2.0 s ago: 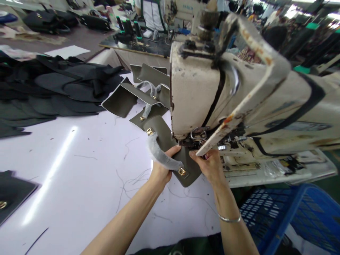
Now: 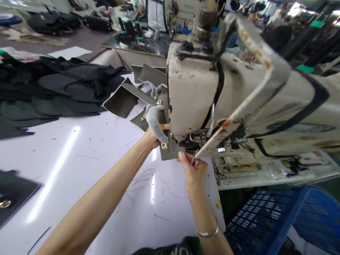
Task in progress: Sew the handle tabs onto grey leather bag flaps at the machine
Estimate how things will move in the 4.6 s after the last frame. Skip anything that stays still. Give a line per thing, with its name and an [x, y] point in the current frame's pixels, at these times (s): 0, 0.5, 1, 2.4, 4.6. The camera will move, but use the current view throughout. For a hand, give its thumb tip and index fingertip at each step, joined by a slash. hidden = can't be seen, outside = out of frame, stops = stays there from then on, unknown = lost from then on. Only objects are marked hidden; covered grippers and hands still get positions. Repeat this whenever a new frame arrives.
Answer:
grey leather flap with wrapped handle: [166, 132] [165, 131] [163, 128] [147, 166] [148, 147]
pink-handled thread snips: [194, 161] [188, 160] [187, 156] [197, 160] [190, 159]
left hand: [175, 127]/[173, 126] [174, 126]/[176, 125] [170, 120]/[169, 119] [178, 161]/[178, 145] [174, 139]/[173, 133]
right hand: [181, 152]/[178, 158] [179, 151]/[177, 166] [178, 147]/[172, 156] [184, 155]/[182, 163] [182, 147]/[173, 154]

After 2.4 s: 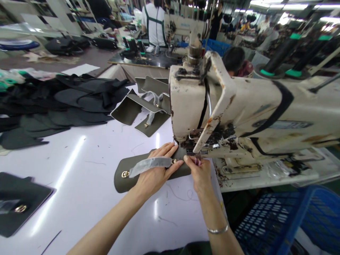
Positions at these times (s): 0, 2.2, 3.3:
grey leather flap with wrapped handle: [151, 167] [152, 150] [148, 177]
pink-handled thread snips: [198, 161] [191, 160] [189, 157]
left hand: [180, 162]/[179, 147] [175, 142]/[174, 136] [182, 146]/[180, 148]
right hand: [186, 156]/[184, 164] [184, 149]/[176, 156] [181, 149]/[176, 154]

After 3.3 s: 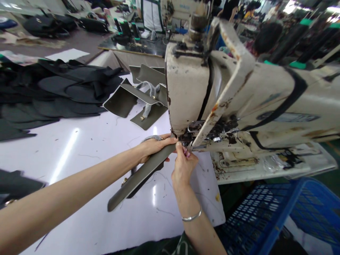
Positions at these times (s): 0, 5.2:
grey leather flap with wrapped handle: [144, 171] [173, 138]
grey leather flap with wrapped handle: [13, 187] [114, 221]
left hand: [180, 140]/[177, 142] [141, 201]/[156, 196]

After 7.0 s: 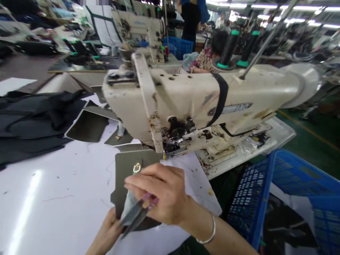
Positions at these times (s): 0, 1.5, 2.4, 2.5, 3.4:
grey leather flap with wrapped handle: [131, 186] [136, 139] [130, 135] [130, 136] [109, 178]
pink-handled thread snips: [138, 212] [171, 160] [168, 160] [168, 160] [166, 168]
left hand: [135, 208]/[134, 208] [139, 144]/[140, 143] [137, 143]/[136, 145] [137, 144]/[136, 144] [143, 172]/[136, 170]
right hand: [135, 188]/[128, 186] [158, 157]/[156, 166] [155, 154]/[151, 165] [155, 154]/[151, 164] [160, 161]/[161, 174]

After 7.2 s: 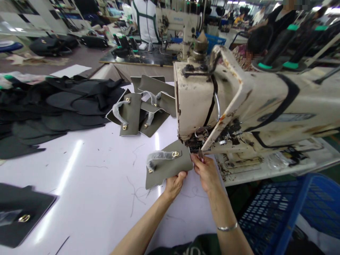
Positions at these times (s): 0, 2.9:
grey leather flap with wrapped handle: [167, 163] [154, 164]
pink-handled thread snips: [201, 158] [203, 168]
right hand: [191, 154]/[193, 163] [190, 165]/[190, 174]

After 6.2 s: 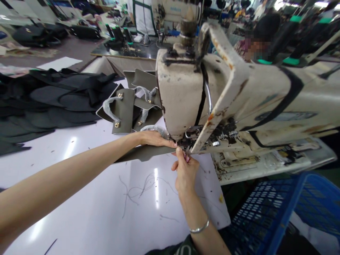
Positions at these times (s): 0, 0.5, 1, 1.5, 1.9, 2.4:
grey leather flap with wrapped handle: [146, 150] [142, 158] [163, 185] [185, 186] [184, 178] [179, 181]
pink-handled thread snips: [187, 156] [186, 155] [190, 158] [197, 157] [196, 158] [198, 160]
right hand: [179, 147]/[173, 156] [177, 146]/[172, 157] [180, 150]/[180, 163] [182, 154]/[182, 161] [181, 158]/[183, 168] [180, 162]/[180, 166]

